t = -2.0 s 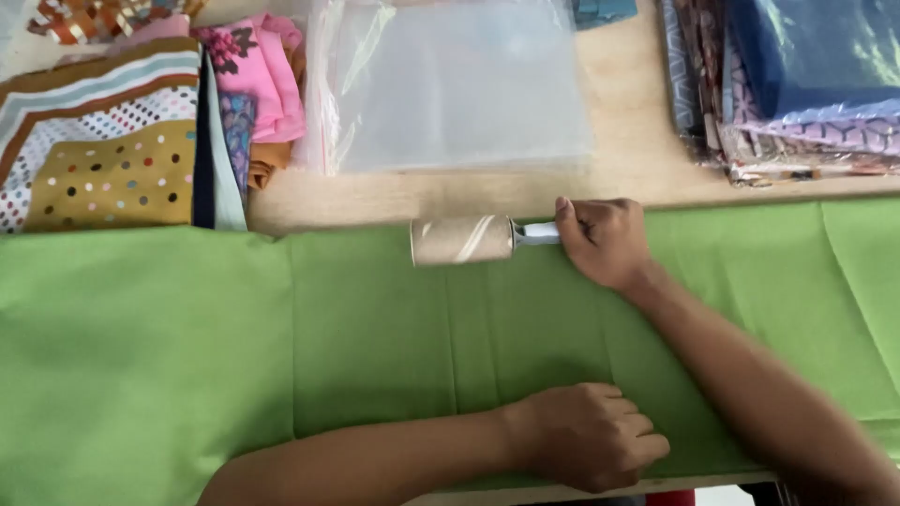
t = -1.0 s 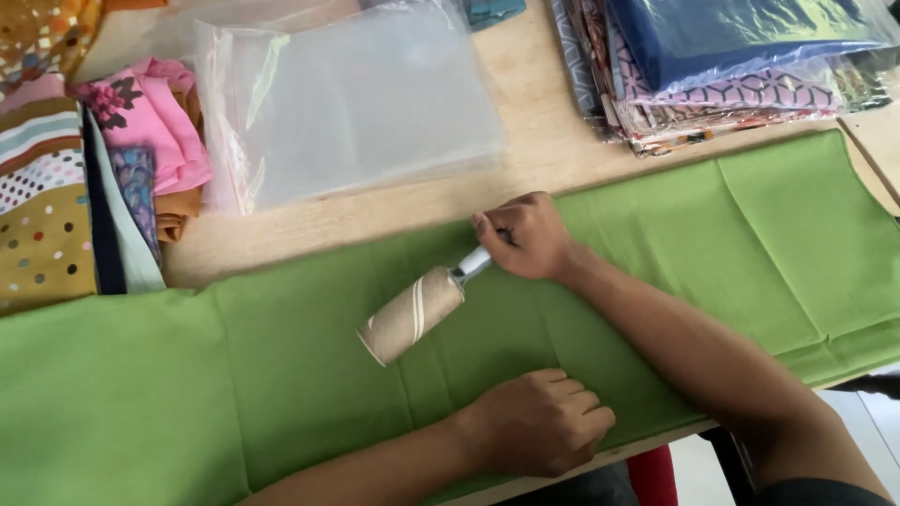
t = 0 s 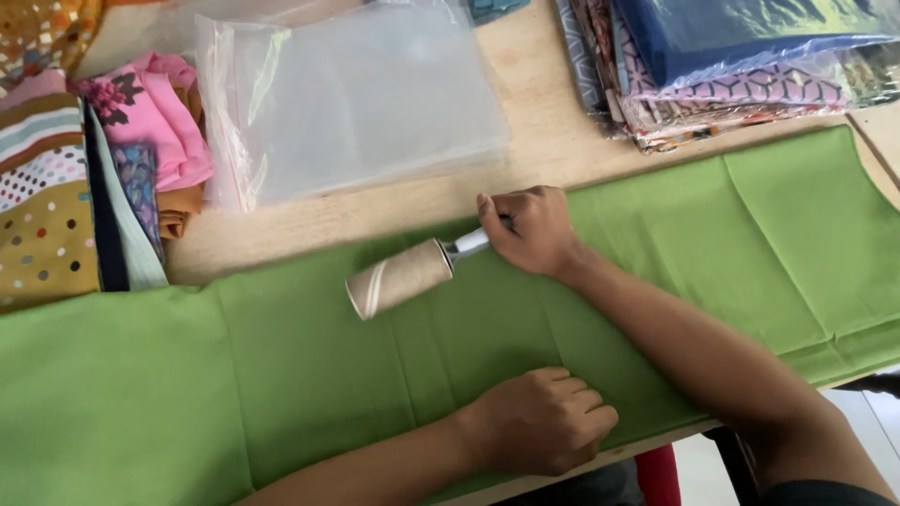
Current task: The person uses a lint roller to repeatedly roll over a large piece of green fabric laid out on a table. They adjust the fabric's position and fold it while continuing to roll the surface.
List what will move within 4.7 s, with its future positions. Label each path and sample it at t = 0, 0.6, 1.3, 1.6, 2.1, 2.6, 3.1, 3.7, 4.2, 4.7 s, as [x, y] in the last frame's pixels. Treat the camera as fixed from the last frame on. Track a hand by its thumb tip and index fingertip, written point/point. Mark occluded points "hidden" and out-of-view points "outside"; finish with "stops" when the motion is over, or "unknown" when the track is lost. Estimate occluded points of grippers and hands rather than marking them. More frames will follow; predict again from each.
lint roller with white handle: [418, 271] [416, 237] [421, 276] [426, 279] [419, 245] [423, 215] [413, 210] [397, 244] [392, 252] [395, 269]
left hand: [592, 432]/[581, 432] [594, 436]/[582, 433] [593, 434]/[584, 432] [594, 436]/[581, 435] [593, 437]/[581, 436] [594, 438]/[592, 434] [599, 435]/[601, 431] [593, 439]/[584, 434] stops
right hand: [482, 200]/[505, 237] [493, 186]/[517, 226] [485, 198]/[500, 236] [485, 195]/[508, 236] [494, 181]/[512, 224] [494, 175]/[503, 217] [484, 191]/[508, 231] [454, 256]/[466, 225] [450, 248]/[468, 241] [471, 214]/[479, 243]

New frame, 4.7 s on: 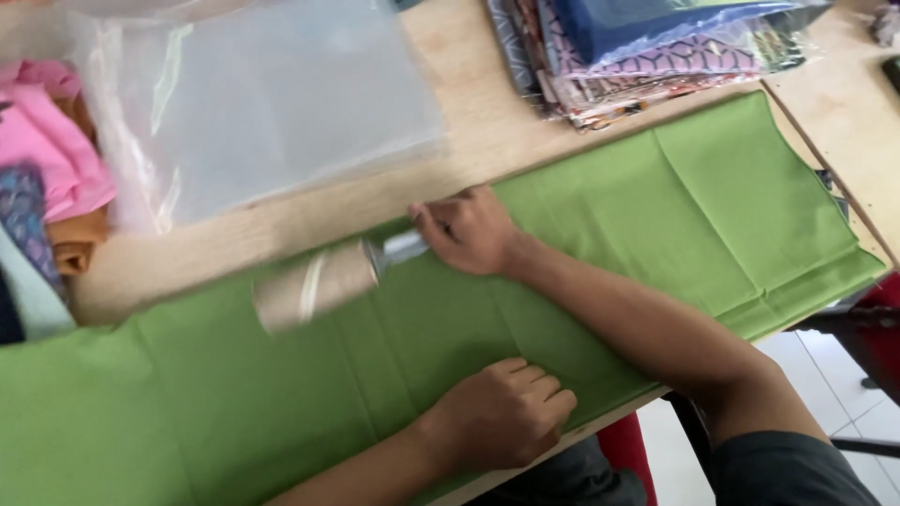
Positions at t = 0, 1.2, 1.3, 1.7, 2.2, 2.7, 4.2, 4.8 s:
lint roller with white handle: [340, 277] [350, 284] [368, 313] [365, 300] [364, 311] [351, 276] [402, 188] [523, 244]
right hand: [414, 211]/[427, 240] [420, 206]/[440, 241] [415, 218]/[452, 248] [420, 207]/[452, 242] [414, 219]/[453, 248] [418, 200]/[445, 236] [459, 146]/[481, 190] [564, 172]/[567, 206]

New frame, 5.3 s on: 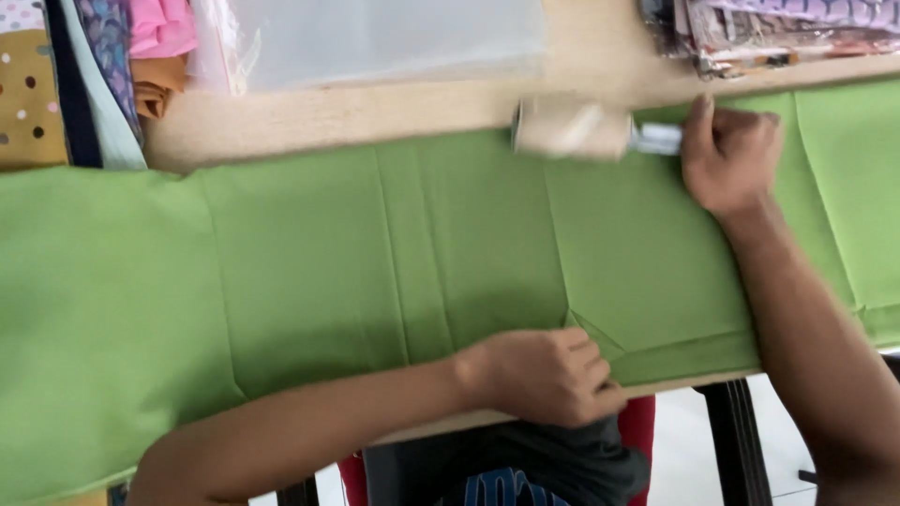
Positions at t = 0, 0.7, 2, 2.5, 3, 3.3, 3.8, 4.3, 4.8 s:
lint roller with white handle: [595, 132] [648, 202] [717, 346] [601, 248] [461, 129] [65, 250] outside outside outside
left hand: [611, 389]/[589, 391] [496, 168]/[497, 166] [511, 217]/[531, 194] [497, 197]/[523, 192] outside outside outside outside outside
right hand: [701, 97]/[708, 161] [777, 166]/[775, 238] [754, 279]/[748, 270] unknown

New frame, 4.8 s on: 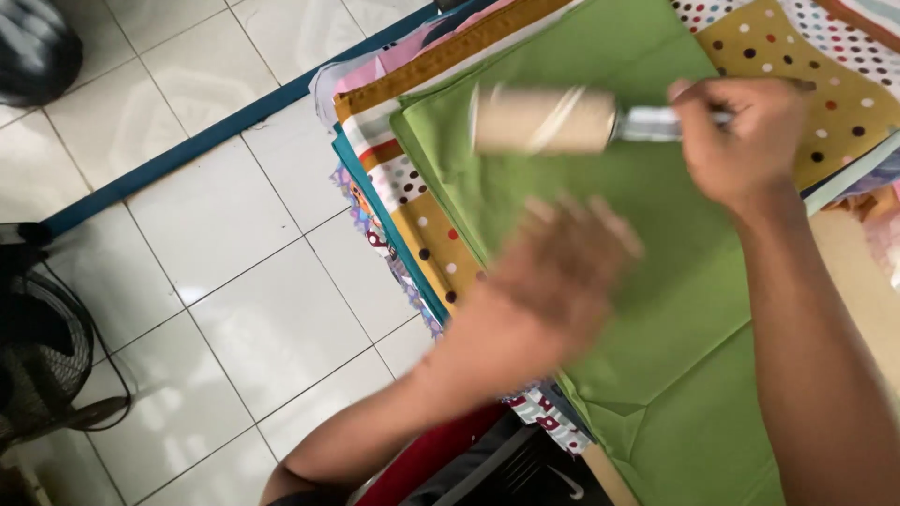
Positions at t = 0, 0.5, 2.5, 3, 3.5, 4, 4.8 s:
lint roller with white handle: [574, 121] [516, 146] [671, 345] [637, 378] outside outside outside
left hand: [585, 279]/[617, 228] [616, 356]/[644, 318] [572, 92]/[529, 107] [654, 195]/[700, 166] [669, 201]/[718, 171] outside outside
right hand: [682, 88]/[671, 111] [601, 68]/[597, 99] [717, 452]/[736, 462] [693, 488]/[708, 479] outside outside outside

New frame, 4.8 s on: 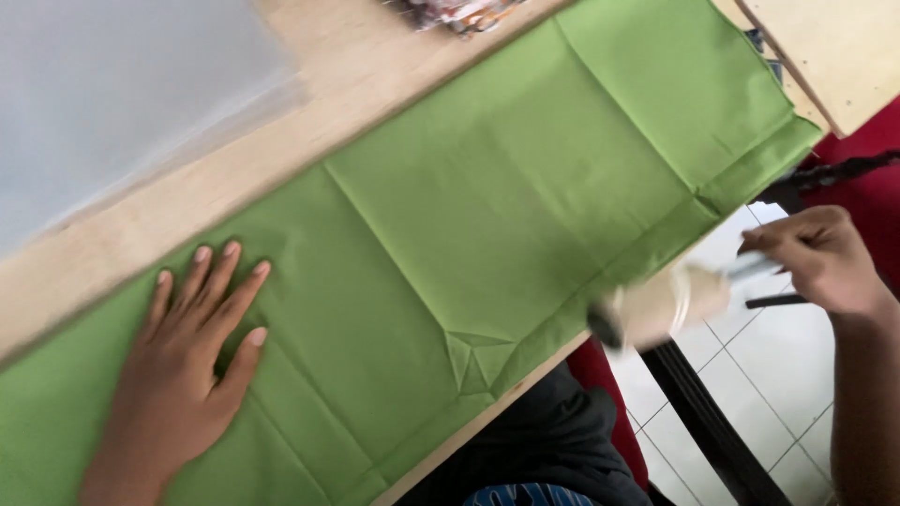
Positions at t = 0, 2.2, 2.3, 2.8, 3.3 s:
lint roller with white handle: [679, 299] hidden hidden outside [306, 14]
left hand: [260, 337]/[265, 265] [230, 376]/[242, 309] [229, 380]/[232, 307] [236, 380]/[224, 304] [229, 372]/[219, 297]
right hand: [750, 234]/[740, 252] outside outside outside [334, 49]/[341, 20]

